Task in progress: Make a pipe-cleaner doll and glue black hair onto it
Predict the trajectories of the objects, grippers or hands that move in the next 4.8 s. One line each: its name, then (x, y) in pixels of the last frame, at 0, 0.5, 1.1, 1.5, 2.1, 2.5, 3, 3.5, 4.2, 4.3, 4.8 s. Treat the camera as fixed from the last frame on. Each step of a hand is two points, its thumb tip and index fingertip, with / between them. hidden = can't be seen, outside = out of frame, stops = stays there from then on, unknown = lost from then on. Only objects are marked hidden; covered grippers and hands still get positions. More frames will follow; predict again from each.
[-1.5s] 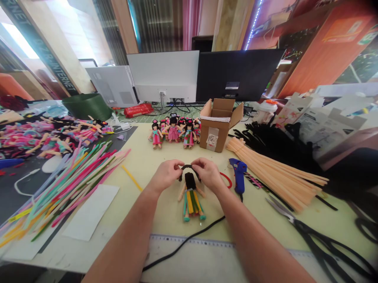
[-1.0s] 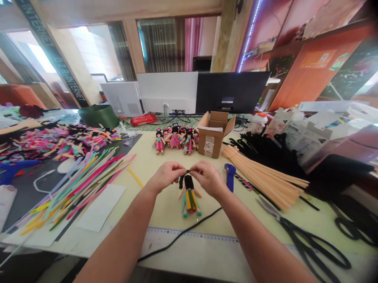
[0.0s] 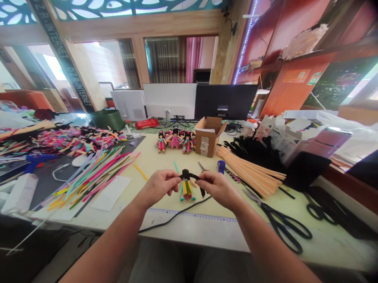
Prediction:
black pipe-cleaner hair strip: (193, 176) (193, 181) (198, 179) (219, 166) (208, 164) (198, 179) (193, 193) (187, 201) (193, 200) (193, 200) (190, 216)
left hand: (181, 180)/(182, 183) (190, 181)/(191, 178) (190, 133)/(191, 139) unknown
right hand: (197, 181)/(199, 186) (194, 184)/(193, 188) (201, 182)/(201, 185) (220, 170)/(219, 172) (211, 168)/(209, 169) (200, 182)/(196, 179) (201, 200)/(199, 200) (203, 210)/(203, 210) (204, 204)/(206, 208) (205, 204)/(208, 209) (209, 216)/(206, 217)

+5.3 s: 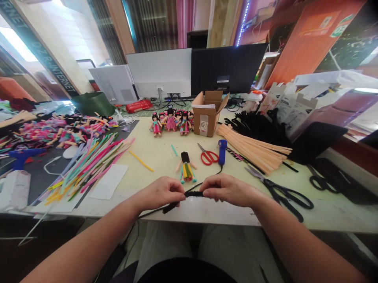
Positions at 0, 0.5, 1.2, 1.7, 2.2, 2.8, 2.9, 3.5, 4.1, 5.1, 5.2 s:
black pipe-cleaner hair strip: (187, 194) (190, 185) (171, 158) (165, 152) (168, 151) (183, 164) (186, 165) (190, 169) (188, 173) (187, 161) (187, 161)
left hand: (186, 198)/(183, 203) (184, 187)/(183, 191) (171, 160)/(170, 165) (164, 152)/(165, 157) (167, 154)/(167, 159) (182, 165)/(182, 169) (183, 163)/(182, 171) (177, 171)/(180, 171) (183, 175)/(182, 177) (184, 164)/(184, 167) (184, 164)/(185, 167)
right hand: (204, 192)/(199, 193) (198, 177)/(195, 186) (224, 121)/(224, 130) (206, 102)/(211, 100) (196, 103)/(194, 102) (189, 165)/(184, 168) (193, 167)/(188, 170) (197, 174)/(191, 174) (193, 175)/(191, 177) (192, 162)/(189, 165) (192, 162)/(189, 165)

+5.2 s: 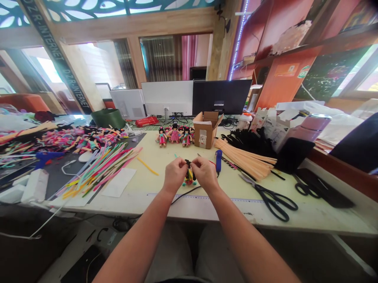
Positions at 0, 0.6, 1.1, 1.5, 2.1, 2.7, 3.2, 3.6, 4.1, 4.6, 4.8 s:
black pipe-cleaner hair strip: (189, 163) (189, 163) (189, 160) (192, 161) (191, 167) (191, 165) (190, 167) stops
left hand: (186, 166)/(187, 168) (187, 166)/(188, 168) (186, 163)/(188, 168) (188, 169)/(187, 173) (189, 170)/(189, 171) (188, 172)/(188, 176) (187, 173)/(189, 175) (188, 176)/(188, 177) (189, 173)/(191, 175) stops
right hand: (193, 164)/(191, 166) (193, 165)/(191, 166) (195, 162)/(193, 164) (194, 164)/(190, 160) (193, 164)/(190, 166) (194, 164)/(192, 167) (193, 167)/(190, 167) (194, 172)/(191, 172) (195, 173)/(189, 174) (194, 171)/(192, 172) (194, 171)/(192, 173)

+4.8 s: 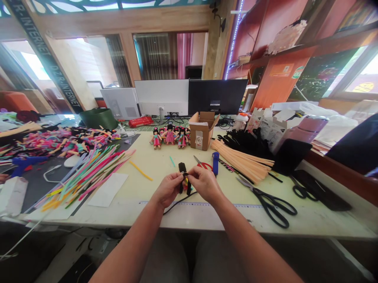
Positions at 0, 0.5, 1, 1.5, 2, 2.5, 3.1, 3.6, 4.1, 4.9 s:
black pipe-cleaner hair strip: (185, 174) (186, 174) (187, 171) (189, 163) (194, 163) stops
pipe-cleaner doll with green and yellow skirt: (184, 179) (184, 179) (184, 179) (184, 179) (184, 178) (173, 168) (172, 156) (176, 153) stops
blue hot glue gun: (216, 161) (216, 161) (216, 161) (216, 161) (216, 161) (216, 161) (219, 151) (208, 148) (202, 154) (201, 155)
left hand: (185, 176)/(186, 180) (185, 176)/(184, 181) (184, 176)/(186, 176) (176, 170)/(175, 174) (177, 174)/(176, 175) (171, 162)/(168, 166) (172, 151)/(178, 151) (179, 154)/(179, 147) (176, 157)/(177, 149) (176, 157)/(177, 149)
right hand: (190, 176)/(188, 178) (190, 177)/(187, 177) (189, 174)/(188, 172) (192, 167)/(192, 163) (197, 166)/(197, 163) (220, 156)/(222, 157) (214, 155)/(213, 154) (201, 149)/(200, 153) (195, 155)/(201, 159) (193, 156)/(200, 160)

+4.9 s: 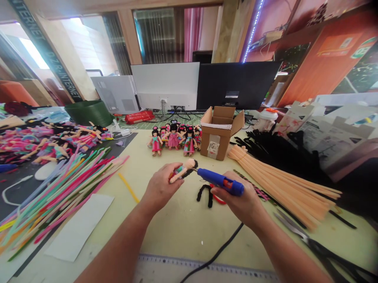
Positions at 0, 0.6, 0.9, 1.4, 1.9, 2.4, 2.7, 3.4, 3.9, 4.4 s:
blue hot glue gun: (222, 182) (223, 181) (224, 181) (226, 180) (228, 178) (229, 178) (230, 177) (229, 179) (227, 179) (231, 178)
right hand: (211, 186)/(221, 191) (211, 186)/(222, 191) (212, 185)/(225, 192) (214, 184)/(226, 190) (216, 183)/(229, 189) (217, 181)/(225, 185) (218, 182)/(224, 184) (217, 183)/(229, 189) (216, 183)/(231, 191) (220, 181)/(226, 186)

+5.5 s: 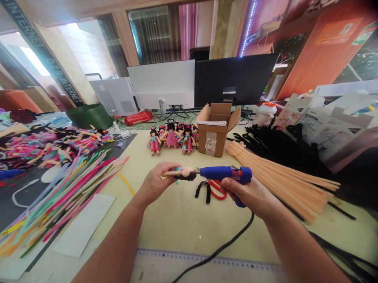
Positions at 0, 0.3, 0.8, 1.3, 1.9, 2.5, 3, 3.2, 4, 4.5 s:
pipe-cleaner doll with green and yellow skirt: (177, 173) (176, 173) (176, 174) (176, 174) (175, 173) (174, 172) (176, 176) (177, 177) (191, 187) (191, 188)
left hand: (177, 176)/(180, 167) (177, 176)/(180, 167) (177, 176)/(180, 168) (178, 177)/(181, 168) (177, 176)/(179, 166) (178, 176)/(179, 167) (182, 181)/(181, 169) (182, 181)/(182, 170) (188, 187)/(191, 178) (186, 188)/(191, 178)
right hand: (219, 179)/(225, 192) (220, 177)/(225, 193) (220, 177)/(228, 191) (219, 178)/(229, 191) (222, 177)/(232, 192) (223, 175)/(229, 192) (221, 176)/(229, 191) (220, 177)/(227, 191) (225, 175)/(215, 187) (223, 174)/(217, 188)

